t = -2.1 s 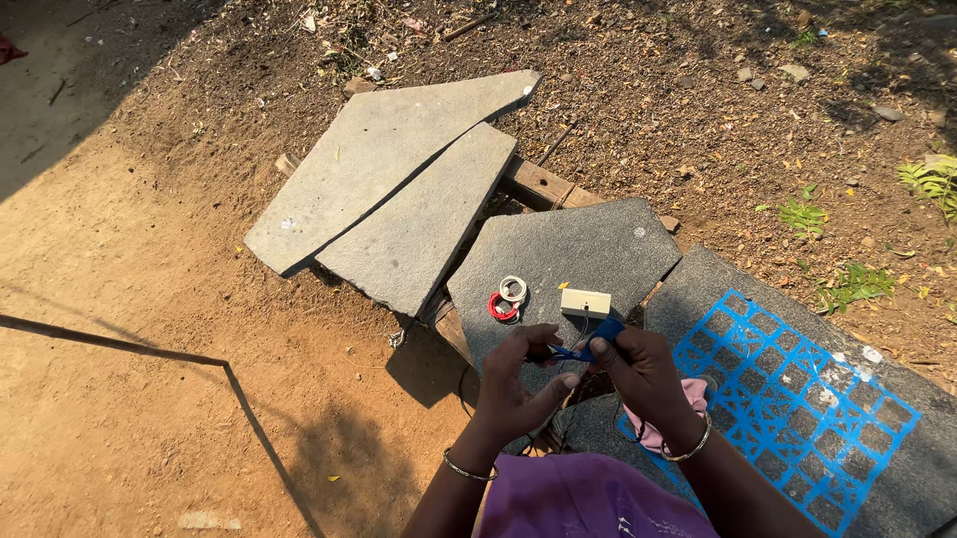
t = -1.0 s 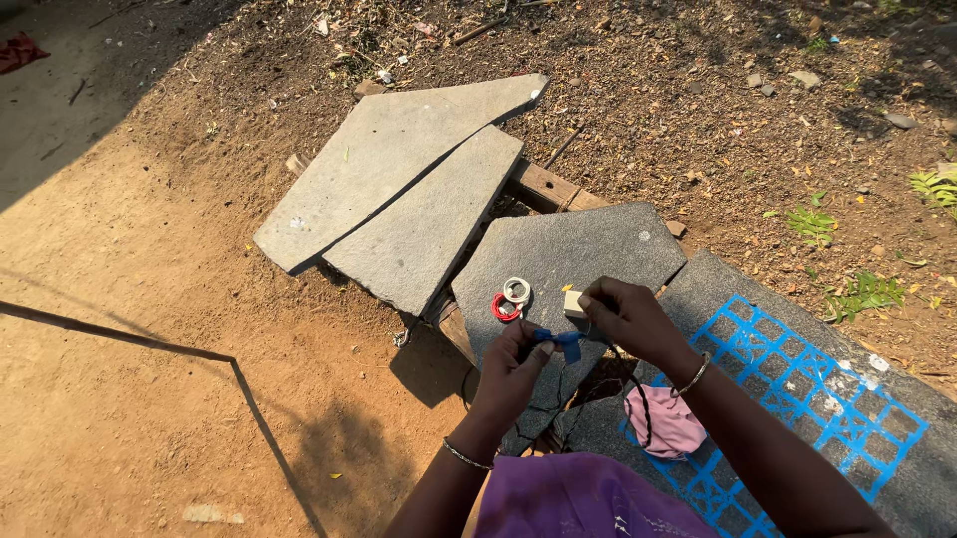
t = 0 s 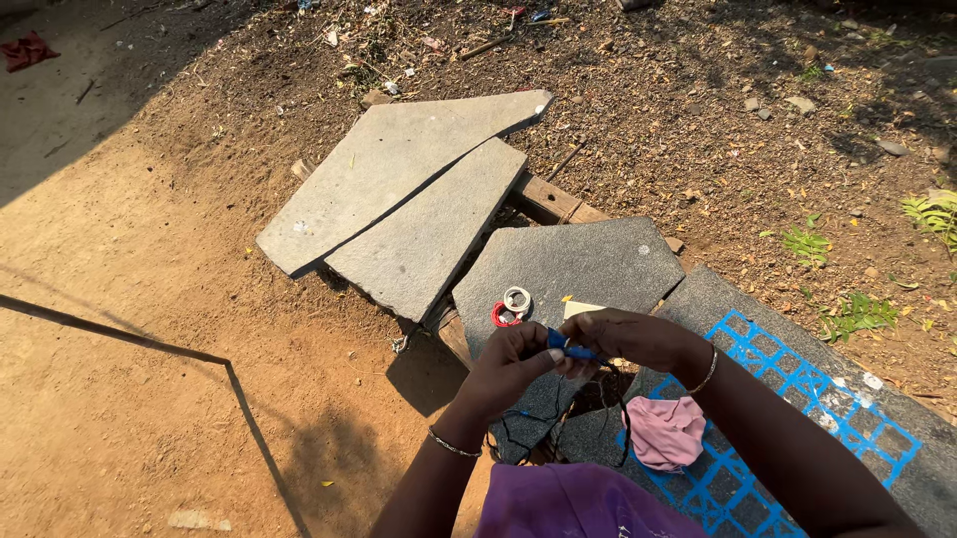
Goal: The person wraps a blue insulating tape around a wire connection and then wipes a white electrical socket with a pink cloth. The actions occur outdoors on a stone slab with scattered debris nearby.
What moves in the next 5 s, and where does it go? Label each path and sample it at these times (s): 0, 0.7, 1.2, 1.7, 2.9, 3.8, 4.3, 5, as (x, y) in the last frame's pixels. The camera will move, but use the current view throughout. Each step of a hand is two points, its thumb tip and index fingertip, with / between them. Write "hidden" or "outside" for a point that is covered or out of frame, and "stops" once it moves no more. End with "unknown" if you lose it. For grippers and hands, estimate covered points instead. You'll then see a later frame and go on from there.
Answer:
black twisted wire: (613, 386) (624, 410) (630, 401) (611, 391) (553, 402) (599, 402) (616, 390) (618, 386)
left hand: (559, 357)/(560, 356) (562, 364)/(558, 357) (583, 378)/(570, 373) (564, 370)/(551, 339) (554, 350)/(551, 333) (552, 351)/(552, 344) (561, 356)/(552, 349) (556, 367)/(558, 346)
right hand: (585, 322)/(559, 349) (593, 376)/(578, 366) (588, 349)/(581, 333) (556, 346)/(552, 342) (583, 380)/(565, 364) (573, 366)/(562, 354) (558, 351)/(563, 347) (556, 305)/(548, 333)

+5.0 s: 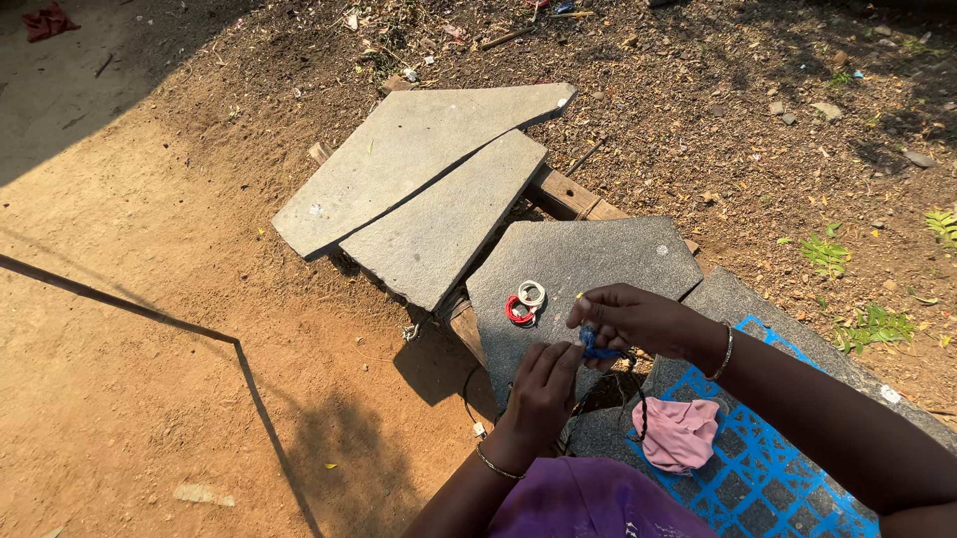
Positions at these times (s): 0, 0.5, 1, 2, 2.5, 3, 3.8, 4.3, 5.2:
blue insulating tape: (595, 348) (592, 350) (580, 346) (587, 341) (609, 394) (610, 389) (603, 374) (587, 339) (565, 289)
black twisted wire: (637, 386) (632, 384) (572, 406) (569, 406) (633, 414) (630, 416) (636, 417) (583, 396) (594, 281)
left hand: (574, 364)/(578, 343) (569, 370)/(573, 346) (567, 355)/(565, 344) (580, 360)/(571, 353) (585, 401)/(591, 384) (591, 393)/(598, 376) (595, 373)/(587, 367) (589, 356)/(584, 369) (551, 313)/(568, 319)
right hand: (577, 301)/(566, 329) (587, 337)/(594, 330) (602, 377)/(586, 356) (594, 371)/(585, 360) (596, 358)/(602, 387) (595, 372)/(598, 387) (601, 361)/(608, 358) (598, 370)/(591, 356) (647, 395)/(657, 367)

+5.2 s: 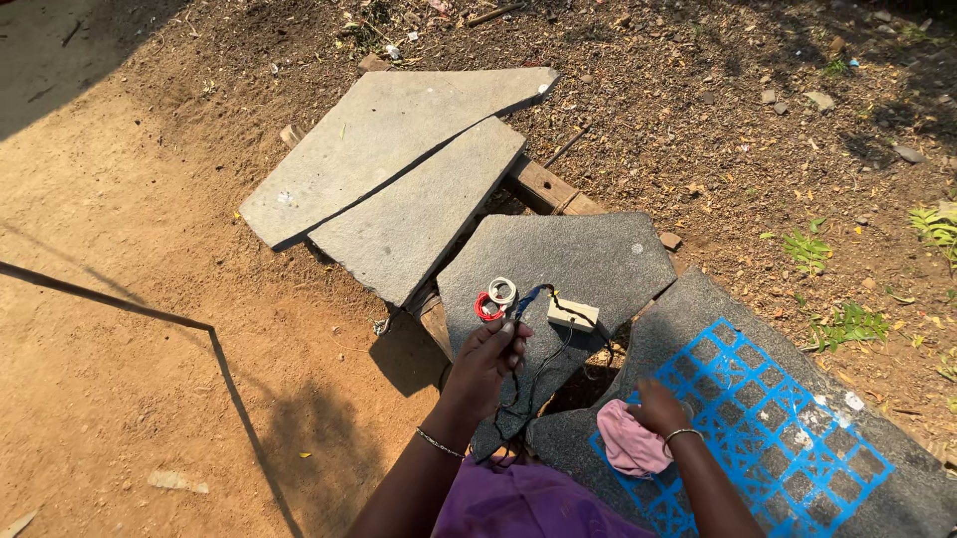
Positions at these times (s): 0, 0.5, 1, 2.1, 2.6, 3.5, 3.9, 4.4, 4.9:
blue insulating tape: (523, 303) (512, 277) (526, 282) (423, 350) (470, 346) hidden hidden hidden hidden
black twisted wire: (553, 296) (541, 272) (554, 275) (466, 359) (505, 350) (473, 334) (437, 373) (461, 345) (455, 347)
pink cloth: (631, 439) (644, 422) (629, 426) (482, 428) (477, 398) (459, 412) (395, 432) (470, 415) (455, 414)
left hand: (508, 328)/(525, 335) (501, 304)/(515, 308) (512, 309)/(529, 315) (385, 347)/(395, 366) (440, 348)/(439, 361) (415, 340)/(423, 357) (453, 368)/(458, 368) (392, 359)/(400, 373) (374, 322)/(396, 357)
right hand: (614, 403)/(627, 375) (628, 455)/(634, 427) (652, 384)/(647, 392) (514, 360)/(518, 366) (537, 321)/(542, 332) (524, 310)/(540, 326) (450, 333)/(465, 334) (524, 339)/(538, 350) (525, 325)/(535, 338)

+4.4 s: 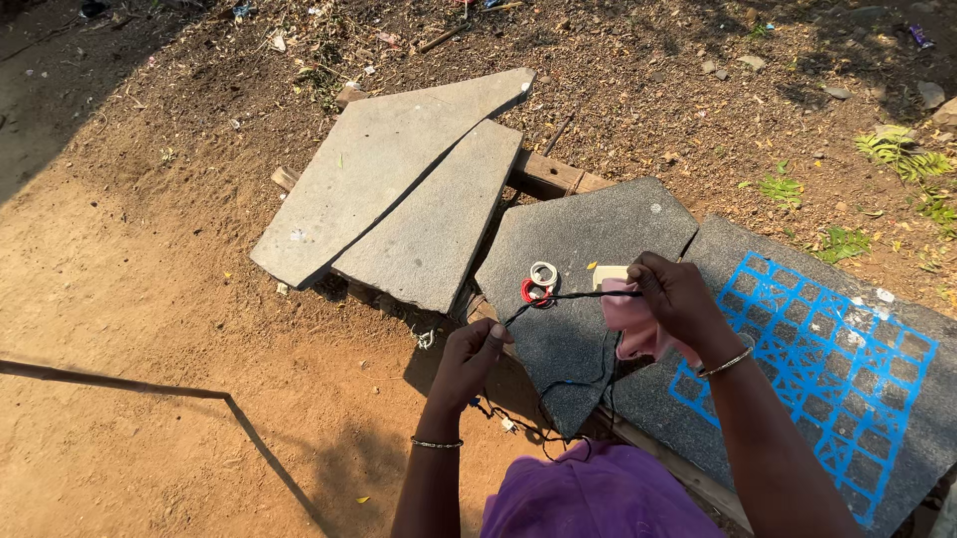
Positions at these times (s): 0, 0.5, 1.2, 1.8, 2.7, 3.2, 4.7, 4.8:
black twisted wire: (565, 296) (566, 295) (544, 373) (445, 449) (613, 246) (579, 304) (529, 249) (524, 251)
pink cloth: (640, 324) (630, 323) (572, 403) (440, 424) (665, 248) (646, 338) (610, 262) (624, 253)
left hand: (501, 327)/(507, 343) (484, 291)/(506, 324) (527, 359)/(519, 379) (413, 481)/(413, 522) (585, 301)/(569, 318) (563, 302)/(552, 311) (446, 252)/(440, 262) (430, 251)/(425, 263)
right hand: (630, 270)/(638, 281) (632, 253)/(636, 268) (559, 362)/(561, 368) (443, 388)/(424, 373) (669, 184)/(655, 199) (597, 290)/(605, 286) (611, 227)/(621, 235) (636, 209)/(641, 221)

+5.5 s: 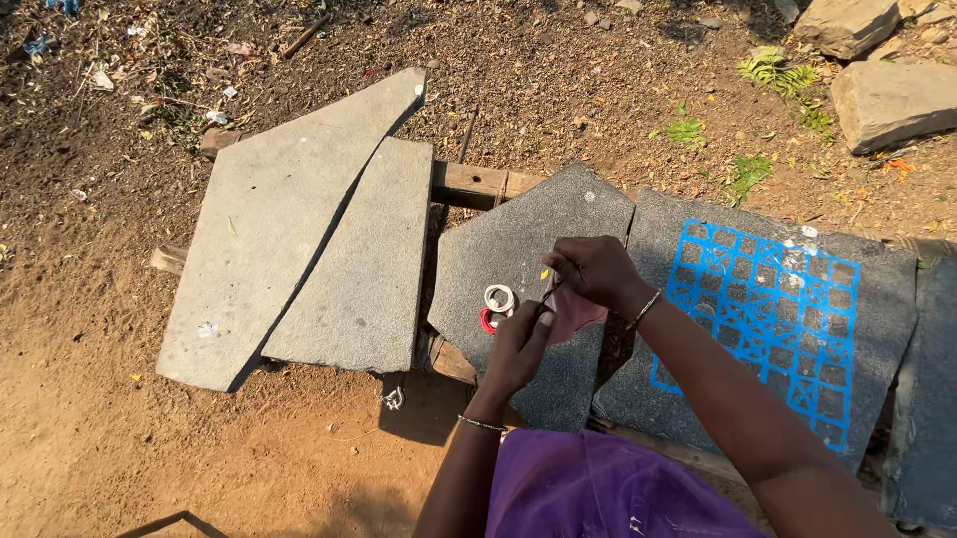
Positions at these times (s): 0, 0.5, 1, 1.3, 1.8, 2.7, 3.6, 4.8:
black twisted wire: (549, 293) (545, 255) (583, 288) (584, 283) (619, 261) (686, 132) (647, 306) (594, 389)
white electrical socket box: (560, 285) (560, 285) (560, 285) (560, 285) (616, 340) (572, 305) (571, 362) (554, 350)
pink cloth: (573, 311) (588, 276) (605, 316) (594, 292) (605, 290) (584, 369) (604, 380) (596, 279)
left hand: (546, 312)/(544, 319) (519, 294)/(503, 288) (598, 291)/(581, 292) (586, 283)/(578, 291) (650, 224)/(645, 236) (672, 145)/(665, 149) (629, 305)/(628, 307) (526, 324)/(552, 316)
right hand: (547, 261)/(571, 264) (588, 226)/(591, 244) (579, 266)/(580, 281) (599, 246)/(593, 266) (625, 236)/(619, 263) (604, 288)/(571, 318) (577, 328)/(566, 331) (661, 370)/(617, 299)

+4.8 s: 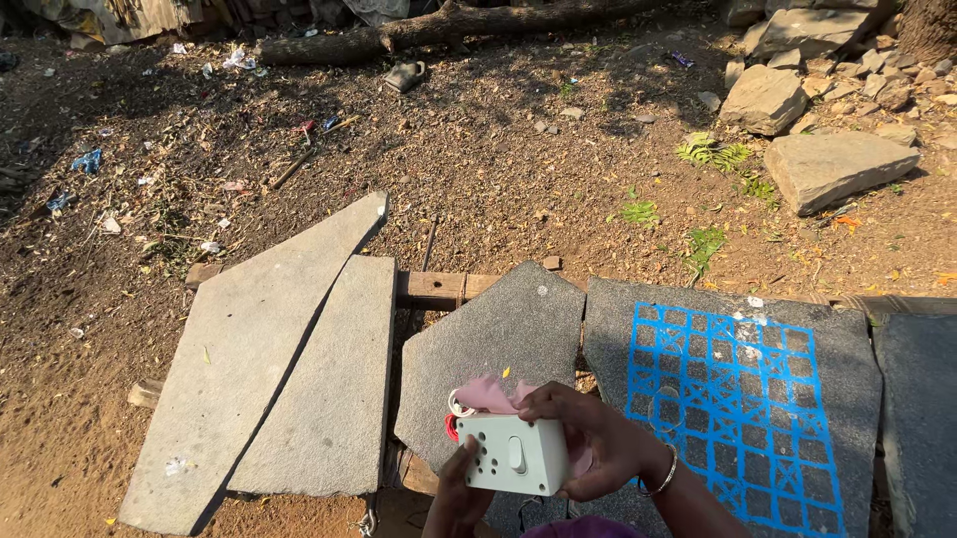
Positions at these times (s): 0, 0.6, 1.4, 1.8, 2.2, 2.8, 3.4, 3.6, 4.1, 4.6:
black twisted wire: (526, 511) (489, 470) (493, 489) (496, 501) outside hidden hidden hidden hidden hidden
white electrical socket box: (511, 454) (476, 400) (491, 406) (478, 372) (502, 367) (528, 378) (519, 378) (529, 398) (525, 407) (514, 417)
pink cloth: (501, 398) (609, 380) (536, 424) (545, 410) (516, 392) (563, 441) (563, 451) (571, 381) (569, 424) (529, 395)
left hand: (466, 436)/(497, 422) (437, 407)/(450, 404) (487, 414)/(477, 407) (452, 393)/(451, 388) (494, 402)/(481, 382) (548, 414)/(497, 378) (546, 413)/(500, 379) (549, 425)/(511, 387) (547, 427)/(501, 387) (541, 426)/(493, 386)
right hand: (570, 495)/(524, 417) (621, 395)/(621, 358) (525, 394)/(514, 354) (541, 403)/(532, 372) (527, 396)/(515, 369) (544, 416)/(523, 402) (533, 411)/(513, 399) (550, 341)/(528, 332) (532, 359)/(515, 331) (525, 400)/(506, 372)

